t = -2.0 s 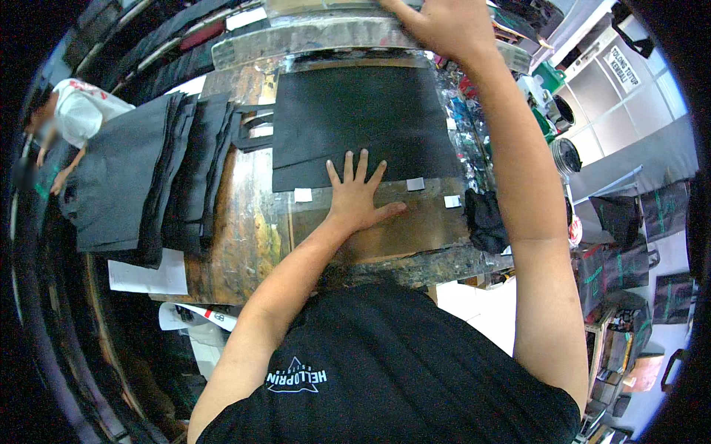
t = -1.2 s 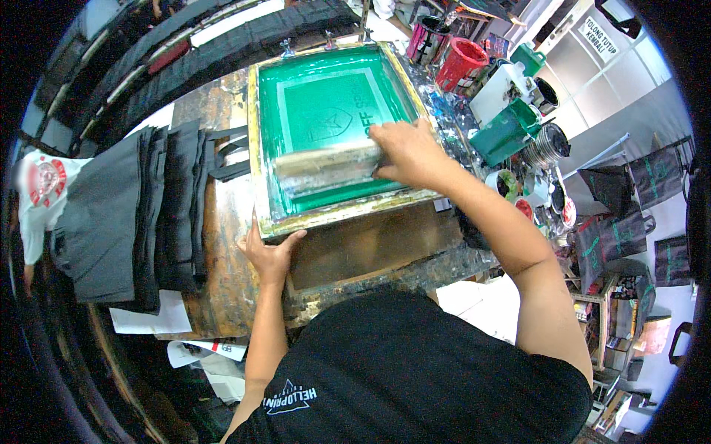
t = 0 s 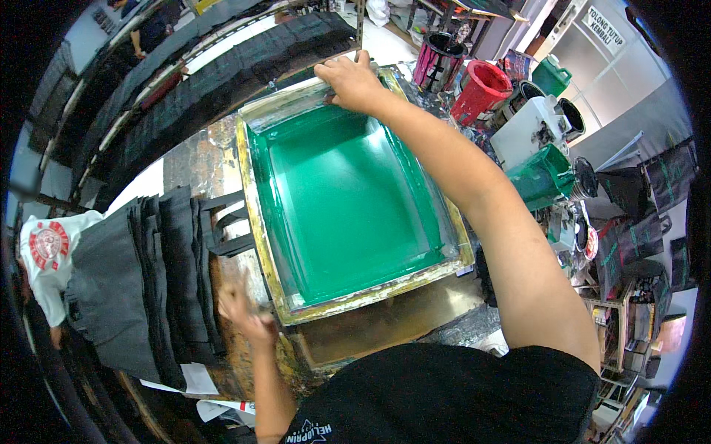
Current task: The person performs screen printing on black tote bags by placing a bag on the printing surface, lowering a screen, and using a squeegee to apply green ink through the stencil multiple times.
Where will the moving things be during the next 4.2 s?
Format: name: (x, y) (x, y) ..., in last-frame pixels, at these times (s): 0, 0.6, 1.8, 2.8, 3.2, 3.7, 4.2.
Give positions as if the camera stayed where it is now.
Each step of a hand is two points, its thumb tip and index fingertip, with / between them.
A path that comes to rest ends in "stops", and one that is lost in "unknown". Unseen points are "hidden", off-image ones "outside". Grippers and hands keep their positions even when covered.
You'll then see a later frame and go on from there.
screen printing frame with green ink: (344, 194) (344, 194) (344, 194) (342, 181) (323, 115) (312, 101) (325, 114)
wooden squeegee: (300, 100) (306, 108) (359, 278) (312, 162) (292, 68) (255, 59) (274, 61)
black tote bag: (230, 224) (230, 224) (230, 224) (230, 224) (349, 193) (213, 262) (55, 329)
left hand: (278, 305)/(245, 269) (308, 117)/(275, 117) (359, 301)/(324, 282) (258, 261)/(205, 247) (273, 262)/(255, 240) (94, 272)/(94, 253) (88, 327)/(78, 335)
right hand: (332, 99)/(322, 76) (336, 103)/(327, 92) (396, 270)/(390, 258) (296, 160)/(386, 113) (256, 29)/(364, 30) (251, 15)/(377, 22) (300, 40)/(386, 17)

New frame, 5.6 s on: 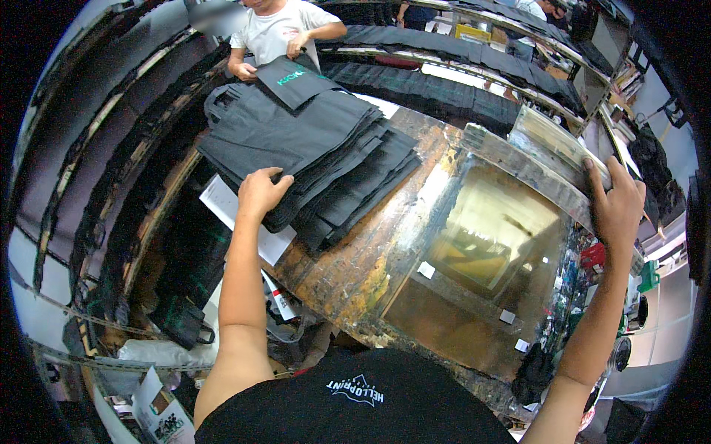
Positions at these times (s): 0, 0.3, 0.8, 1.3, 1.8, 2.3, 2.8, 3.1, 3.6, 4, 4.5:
screen printing frame with green ink: (544, 183) (544, 191) (549, 171) (548, 176) (561, 188) (549, 180) (537, 191) (505, 220) (504, 227) (501, 235) (501, 244)
wooden squeegee: (561, 147) (564, 148) (563, 136) (559, 144) (576, 153) (547, 149) (560, 159) (506, 250) (490, 274) (508, 210) (511, 169)
black tote bag: (283, 133) (285, 132) (346, 165) (435, 239) (488, 238) (486, 243) (424, 189) stops
left hand: (291, 177)/(278, 171) (280, 166)/(270, 171) (416, 221)/(414, 216) (472, 293)/(473, 263) (495, 289)/(512, 262) (495, 303)/(511, 275) (493, 241)/(476, 192) (449, 272)/(430, 222) (433, 293)/(416, 240) (423, 299)/(408, 247) (411, 296)/(397, 255)
right hand: (590, 165)/(608, 163) (584, 162)/(602, 174) (584, 147)/(602, 154) (582, 143)/(598, 168) (588, 141)/(598, 175) (585, 138)/(595, 154) (578, 167)/(596, 175) (531, 282)/(545, 260) (506, 304)/(522, 282) (524, 233)/(532, 206) (525, 189)/(532, 170)

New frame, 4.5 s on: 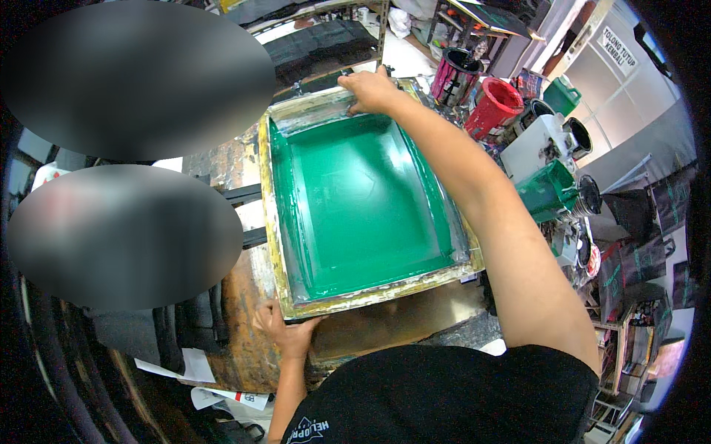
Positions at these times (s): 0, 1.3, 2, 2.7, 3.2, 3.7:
screen printing frame with green ink: (364, 198) (365, 202) (365, 202) (359, 199) (356, 184) (349, 124)
wooden squeegee: (322, 108) (341, 140) (376, 269) (368, 279) (320, 157) (310, 73)
black tote bag: (250, 216) (250, 216) (250, 216) (250, 216) (250, 216) (362, 192)
left hand: (326, 316)/(279, 296) (333, 153)/(302, 150) (364, 280)/(330, 280) (310, 310)/(282, 285) (280, 244)/(228, 228) (285, 249)/(266, 242)
right hand: (352, 114)/(345, 88) (385, 134)/(378, 125) (427, 255)/(419, 244) (411, 283)/(406, 263) (359, 157)/(423, 122) (343, 59)/(412, 36)

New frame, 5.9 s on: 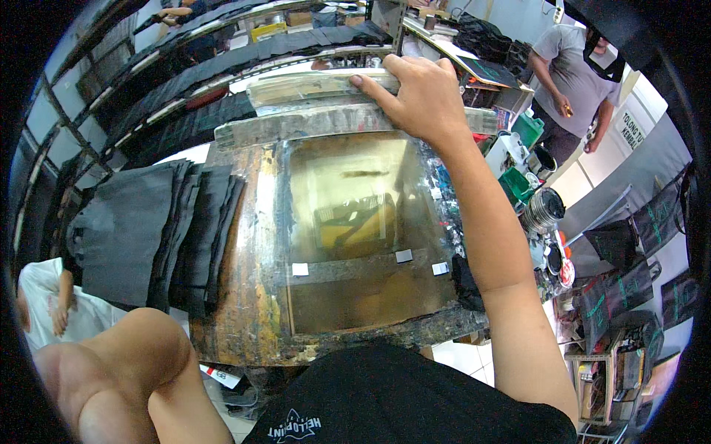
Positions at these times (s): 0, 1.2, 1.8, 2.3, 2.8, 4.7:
screen printing frame with green ink: (355, 120) (355, 119) (357, 119) (355, 118) (359, 114) (348, 99)
wooden squeegee: (333, 87) (324, 88) (343, 86) (331, 75) (339, 76) (323, 61)
black tote bag: (120, 233) (120, 233) (120, 233) (120, 233) (120, 233) (125, 203)
right hand: (357, 83)/(391, 77) (347, 85)/(386, 80) (354, 69)/(390, 76) (342, 81)/(379, 73) (344, 81)/(380, 77) (337, 58)/(376, 59)

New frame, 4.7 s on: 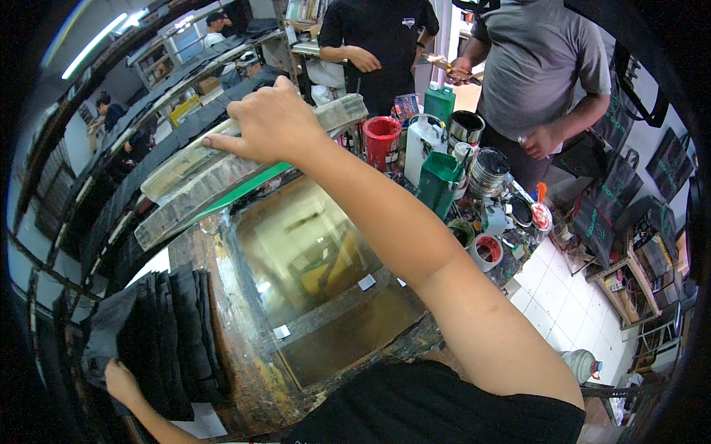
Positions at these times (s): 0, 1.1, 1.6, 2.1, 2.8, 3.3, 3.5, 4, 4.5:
screen printing frame with green ink: (247, 169) (249, 176) (250, 165) (250, 173) (249, 178) (289, 237) (299, 238) (308, 242) (312, 251)
wooden squeegee: (202, 153) (207, 159) (211, 151) hidden hidden (268, 252) (300, 268) (308, 286) (276, 223)
black tote bag: (117, 327) (264, 267) (276, 263) (304, 245) (306, 248) (224, 290) stops
left hand: (116, 363)/(112, 361) (324, 222)/(317, 242) (315, 292)/(289, 273) (350, 273)/(321, 250) (351, 277)/(319, 256) (261, 312)/(234, 296) (295, 334)/(255, 321) (302, 342)/(257, 326) (306, 351)/(259, 334)
right hand: (210, 147)/(249, 124) (212, 154)/(248, 132) (204, 130)/(251, 113) (211, 127)/(255, 109) (216, 129)/(263, 116) (302, 244)/(307, 212) (341, 259)/(322, 235) (347, 281)/(331, 255) (305, 219)/(293, 195)

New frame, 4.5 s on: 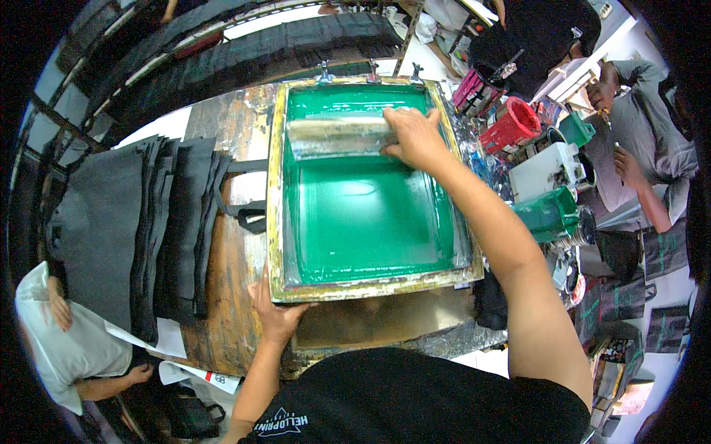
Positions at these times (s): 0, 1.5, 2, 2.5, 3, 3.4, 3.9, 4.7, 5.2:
screen printing frame with green ink: (369, 186) (369, 185) (369, 185) (369, 185) (369, 185) (369, 185) (371, 184) (371, 102) (368, 89)
wooden squeegee: (350, 138) (351, 88) (358, 129) (368, 228) (372, 261) (361, 271) (365, 269) (392, 60) (380, 42)
black tote bag: (247, 198) (247, 198) (247, 198) (247, 198) (247, 198) (247, 198) (247, 198) (247, 198) (367, 185)
left hand: (316, 303)/(269, 264) (349, 95)/(318, 87) (354, 138)/(320, 132) (364, 239)/(328, 233) (369, 274)/(336, 270) (328, 301)/(292, 271) (299, 297)/(268, 265) (287, 244)/(243, 219) (282, 240)/(266, 213)
right hand: (387, 152)/(389, 119) (381, 97)/(375, 82) (385, 140)/(387, 120) (407, 224)/(402, 215) (410, 257)/(406, 246) (398, 285)/(403, 262) (387, 288)/(409, 258) (427, 38)/(474, 58) (418, 10)/(464, 38)

